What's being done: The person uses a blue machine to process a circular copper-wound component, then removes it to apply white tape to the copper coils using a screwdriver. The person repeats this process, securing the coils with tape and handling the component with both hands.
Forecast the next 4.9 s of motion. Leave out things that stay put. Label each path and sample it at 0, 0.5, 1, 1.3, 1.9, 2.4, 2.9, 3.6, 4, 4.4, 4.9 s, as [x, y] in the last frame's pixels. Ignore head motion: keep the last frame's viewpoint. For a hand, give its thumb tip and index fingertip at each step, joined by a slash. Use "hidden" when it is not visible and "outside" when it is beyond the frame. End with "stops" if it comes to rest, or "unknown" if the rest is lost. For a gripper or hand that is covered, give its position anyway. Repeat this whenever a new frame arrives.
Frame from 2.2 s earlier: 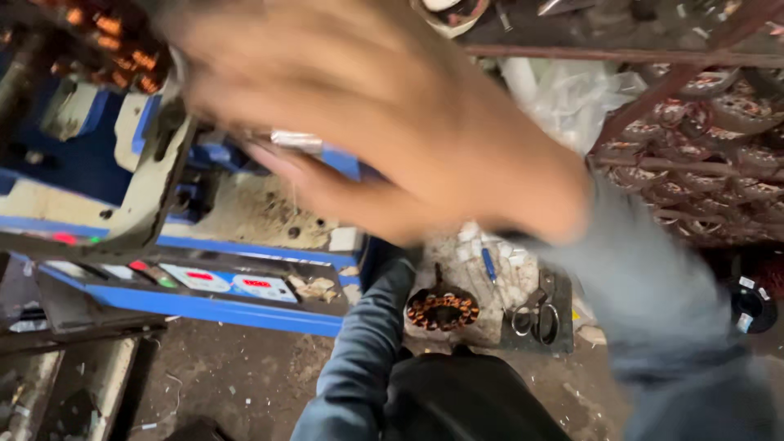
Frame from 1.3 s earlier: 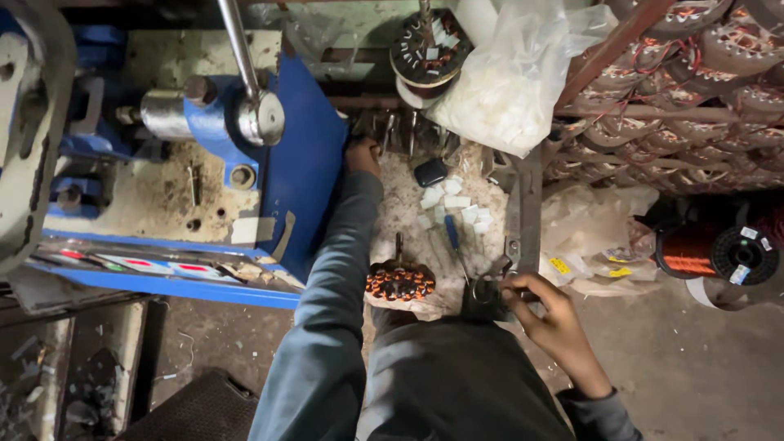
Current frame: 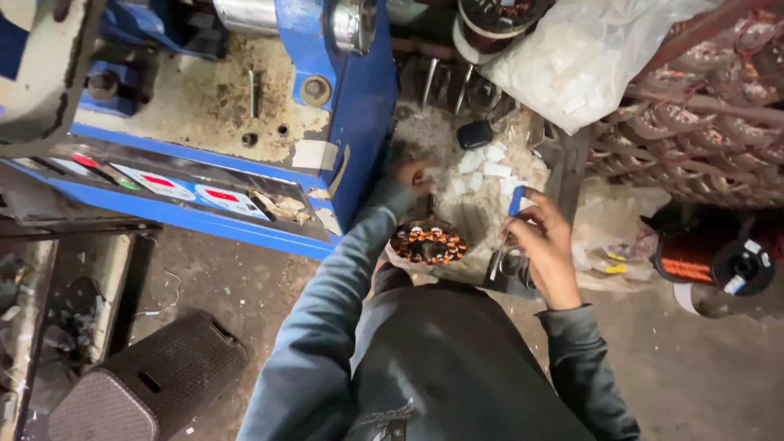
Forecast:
copper-wound stator with shaft: [428, 244] [437, 236] [434, 238] [434, 236] [433, 236] [452, 239] [458, 239] [451, 239] [461, 238] [462, 237] [468, 234]
blue-handled screwdriver: [513, 208] [508, 202] [492, 201] [490, 256] [499, 262] [542, 250] [524, 238] [475, 240] [526, 223] [578, 206] hidden
left hand: [434, 183]/[436, 163] [440, 239]/[440, 212] [438, 241]/[440, 213] [437, 232]/[439, 211] [440, 234]/[440, 214] [445, 233]/[446, 212] [452, 234]/[452, 215] [451, 234]/[453, 216] [444, 236]/[451, 218] [445, 232]/[458, 214] [459, 234]/[462, 216]
right hand: [511, 222]/[518, 192] [488, 211]/[520, 183] [474, 210]/[503, 182] [469, 247]/[497, 243] [484, 250]/[509, 247] [517, 238]/[551, 227] [503, 225]/[522, 207] [470, 238]/[468, 215] [445, 263]/[441, 236] [556, 189]/[580, 184] [454, 173]/[447, 161]

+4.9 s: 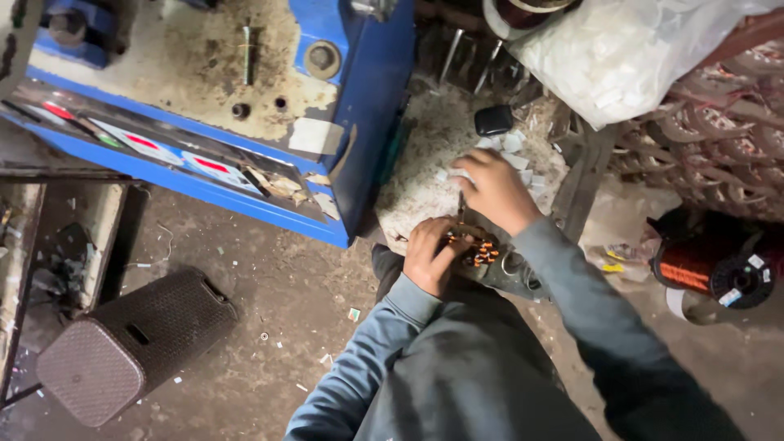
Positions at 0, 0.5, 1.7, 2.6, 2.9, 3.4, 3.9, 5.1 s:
copper-wound stator with shaft: [469, 246] [472, 240] [472, 235] [470, 233] [460, 230] [454, 227] [462, 229] [467, 230]
small white tape piece: [441, 175] hidden [481, 233] [480, 229] [475, 229] [468, 226] [475, 229] [480, 230]
left hand: [461, 254]/[467, 236] [453, 242]/[453, 232] [463, 237]/[463, 227] [464, 244]/[471, 228] [469, 236]/[466, 208] [460, 239]/[471, 218] [469, 239]/[473, 214] [460, 245]/[466, 229]
right hand: [461, 179]/[454, 165] [456, 169]/[451, 163] [493, 245]/[489, 237] [490, 242]/[485, 230] [487, 244]/[480, 230] [481, 235]/[474, 227] [482, 242]/[479, 233] [488, 238]/[487, 227]

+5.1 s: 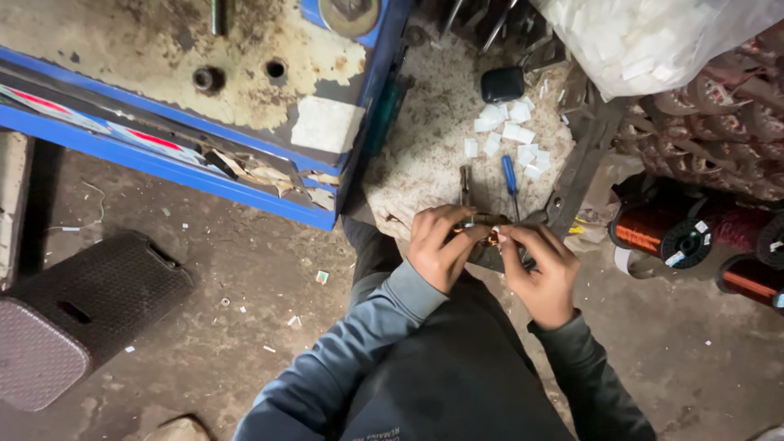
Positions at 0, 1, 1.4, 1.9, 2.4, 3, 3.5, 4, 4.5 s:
copper-wound stator with shaft: [483, 228] [479, 240] [475, 244] [453, 246] [446, 241] [453, 234] [478, 236] [492, 237] [499, 244]
left hand: [472, 243]/[484, 227] [471, 243]/[486, 227] [472, 242]/[486, 228] [479, 232]/[469, 198] [484, 227]/[481, 199] [482, 229]/[477, 204] [479, 250]/[471, 218] [484, 253]/[474, 231] [481, 272]/[473, 238]
right hand: [506, 239]/[507, 227] [507, 238]/[504, 228] [505, 234]/[506, 227] [506, 234]/[501, 227] [497, 229]/[493, 222] [510, 244]/[495, 225] [491, 249]/[507, 215] [480, 255]/[496, 226] [494, 260]/[505, 230]

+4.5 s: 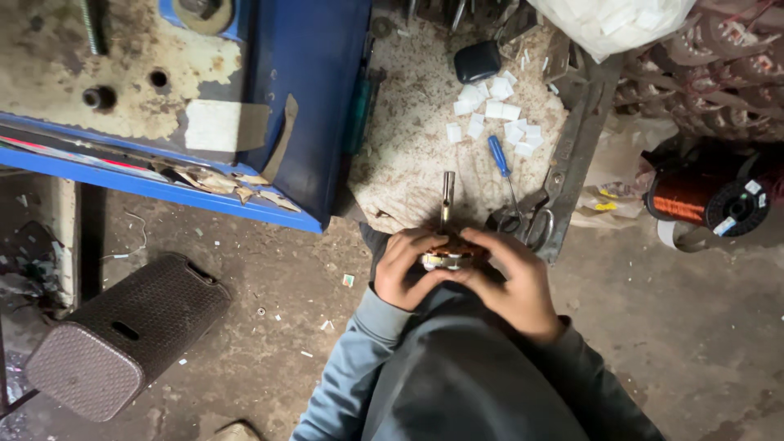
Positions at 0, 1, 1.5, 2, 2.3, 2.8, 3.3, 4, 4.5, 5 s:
copper-wound stator with shaft: [451, 255] [423, 229] [430, 244] [433, 251] stops
steel lever with red handle: hidden hidden hidden hidden hidden hidden outside [326, 243] outside outside
left hand: [453, 276]/[440, 242] [398, 227]/[395, 207] [316, 361]/[302, 320] outside outside unknown
right hand: [463, 265]/[473, 231] [432, 187]/[419, 193] [476, 192]/[454, 201] [485, 186]/[492, 186] [487, 217]/[490, 212] unknown

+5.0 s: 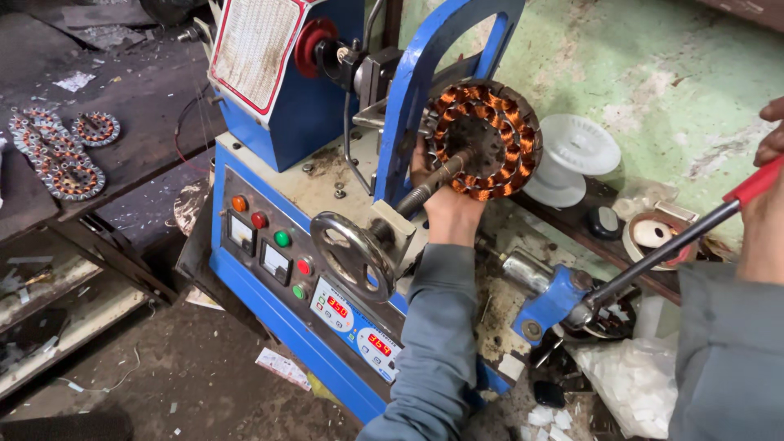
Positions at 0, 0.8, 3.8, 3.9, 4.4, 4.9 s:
large copper-wound stator ring: [486, 138] [485, 132] [468, 142] [463, 137] [469, 134] [563, 161]
left hand: [419, 138]/[442, 111] [425, 148]/[446, 122] [308, 318]/[305, 291] [307, 319]/[304, 292] [299, 319]/[296, 299] [506, 401]/[514, 401]
right hand: outside/[777, 127] [777, 92]/[756, 124] [453, 110]/[438, 89] [453, 114]/[436, 93] [457, 115]/[437, 93] [673, 301]/[672, 285]

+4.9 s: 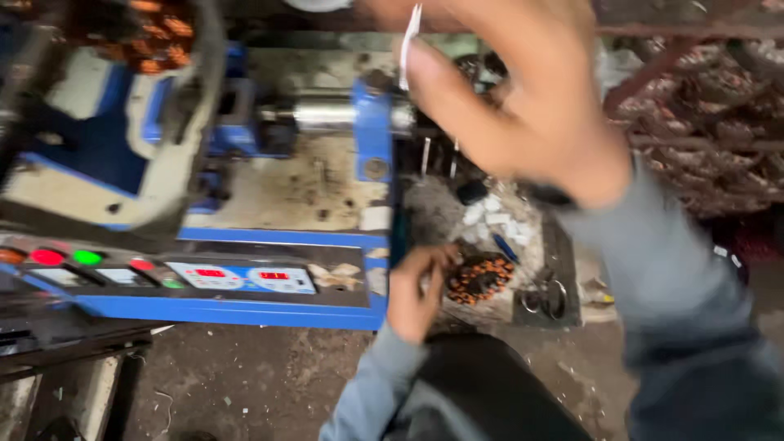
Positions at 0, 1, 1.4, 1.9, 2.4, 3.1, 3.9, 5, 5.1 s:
copper-wound stator with shaft: [479, 278] [479, 278] [479, 278] [479, 278] [479, 278] [479, 278] [476, 253] [468, 247] [467, 246]
large metal scissors: [543, 292] [537, 281] [530, 286] [548, 309] [529, 271] [541, 285] [509, 290] stops
small white tape piece: hidden hidden [439, 220] [461, 207] [519, 226] [491, 277] [479, 246] [469, 239] [468, 237]
left hand: [435, 267]/[442, 261] [455, 227]/[448, 218] [445, 217]/[439, 215] [456, 213]/[455, 205] [517, 228]/[516, 218] [485, 283]/[482, 274] [472, 257]/[462, 246] [462, 260]/[457, 244] [462, 261]/[457, 243]
right hand: [431, 92]/[417, 75] [521, 292]/[534, 285] [518, 299]/[527, 301] [554, 313]/[543, 338] [528, 328]/[535, 301] [529, 291]/[544, 297] [491, 246]/[488, 241] [482, 239]/[474, 234] [480, 237]/[472, 233]

